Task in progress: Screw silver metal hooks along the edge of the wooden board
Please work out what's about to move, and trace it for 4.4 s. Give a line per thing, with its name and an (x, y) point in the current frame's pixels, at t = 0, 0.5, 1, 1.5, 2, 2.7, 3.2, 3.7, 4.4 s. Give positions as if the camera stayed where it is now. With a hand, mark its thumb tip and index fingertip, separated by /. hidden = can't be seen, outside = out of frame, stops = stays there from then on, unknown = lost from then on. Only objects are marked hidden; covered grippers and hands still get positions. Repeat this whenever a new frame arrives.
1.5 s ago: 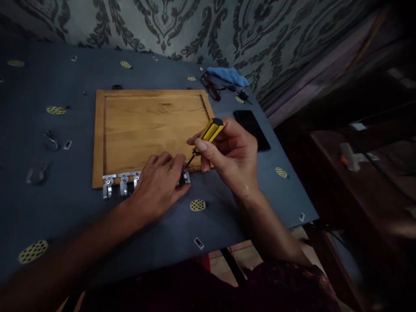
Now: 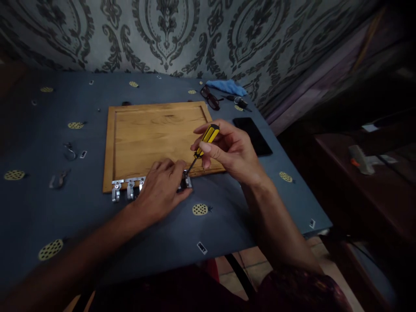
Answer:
yellow and black screwdriver: (203, 145) (194, 144) (201, 148) (205, 147) (203, 146) (201, 149) (200, 149) (202, 150) (193, 151)
right hand: (198, 146)/(197, 139) (186, 147)/(193, 142) (195, 151)/(202, 146) (198, 149)/(204, 146) (199, 145)/(203, 146) (192, 157)/(201, 151) (195, 153)/(191, 145) (190, 160)/(204, 152) (183, 157)/(187, 154)

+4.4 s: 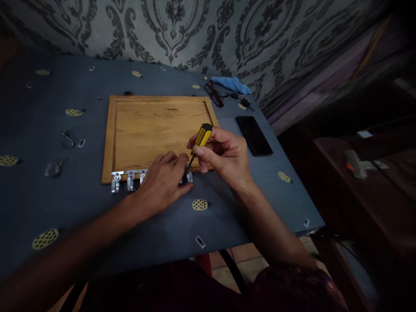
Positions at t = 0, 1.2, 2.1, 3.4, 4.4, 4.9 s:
yellow and black screwdriver: (200, 143) (205, 139) (201, 144) (205, 147) (209, 143) (211, 143)
right hand: (190, 148)/(193, 147) (196, 143)/(203, 145) (190, 153)/(199, 146) (200, 151)/(193, 143) (198, 143)/(206, 145) (200, 142)/(208, 146)

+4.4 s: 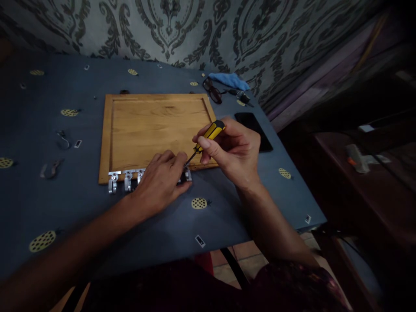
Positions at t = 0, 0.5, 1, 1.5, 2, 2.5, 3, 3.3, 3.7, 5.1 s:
yellow and black screwdriver: (206, 140) (208, 140) (205, 139) (207, 141) (203, 144) (201, 143) (198, 139) (196, 135) (210, 130) (205, 143)
right hand: (194, 140)/(202, 142) (196, 138)/(204, 143) (197, 141)/(197, 135) (191, 149)/(202, 146) (188, 157)/(196, 150) (187, 154)/(193, 146) (190, 144)/(186, 138) (187, 140)/(187, 140) (200, 133)/(200, 133) (191, 156)/(195, 148)

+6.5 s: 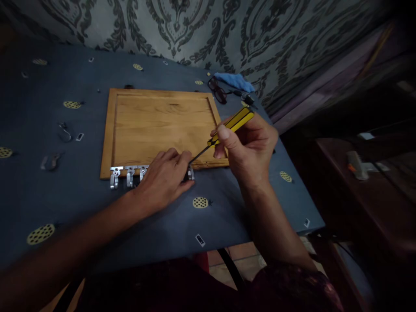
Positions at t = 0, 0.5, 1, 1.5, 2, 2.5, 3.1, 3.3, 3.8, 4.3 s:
yellow and black screwdriver: (225, 133) (214, 136) (213, 143) (213, 140) (224, 130) (213, 136) (215, 145) (215, 145) (213, 139) (213, 134)
right hand: (212, 129)/(217, 132) (199, 138)/(211, 141) (204, 152)/(202, 146) (207, 145)/(200, 133) (215, 128)/(219, 134) (201, 137)/(211, 142) (207, 153)/(202, 146) (199, 158)/(207, 151) (203, 144)/(202, 142) (205, 136)/(204, 137)

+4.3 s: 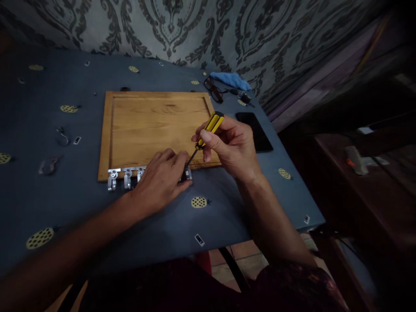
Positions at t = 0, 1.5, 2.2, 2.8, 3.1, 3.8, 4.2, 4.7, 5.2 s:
yellow and black screwdriver: (207, 133) (202, 144) (205, 140) (204, 142) (201, 143) (206, 143) (203, 143) (200, 143) (198, 144)
right hand: (198, 135)/(198, 137) (185, 154)/(202, 147) (187, 150)/(203, 147) (196, 148)/(193, 142) (185, 153)/(200, 147) (193, 154)/(192, 143) (187, 157)/(196, 151) (186, 158)/(201, 147) (185, 154)/(191, 152)

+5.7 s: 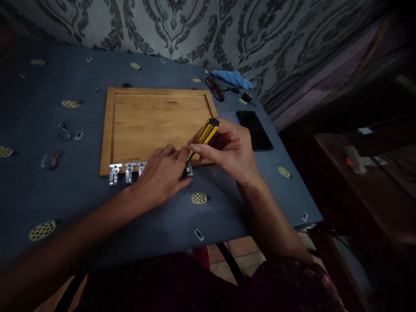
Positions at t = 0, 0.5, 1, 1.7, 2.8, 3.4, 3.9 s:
yellow and black screwdriver: (202, 140) (201, 140) (202, 139) (212, 131) (214, 134) (206, 137) (205, 139)
right hand: (187, 150)/(197, 144) (186, 152)/(197, 146) (180, 145)/(202, 147) (192, 133)/(208, 138) (191, 136)/(210, 142) (186, 141)/(204, 145) (185, 147)/(202, 149)

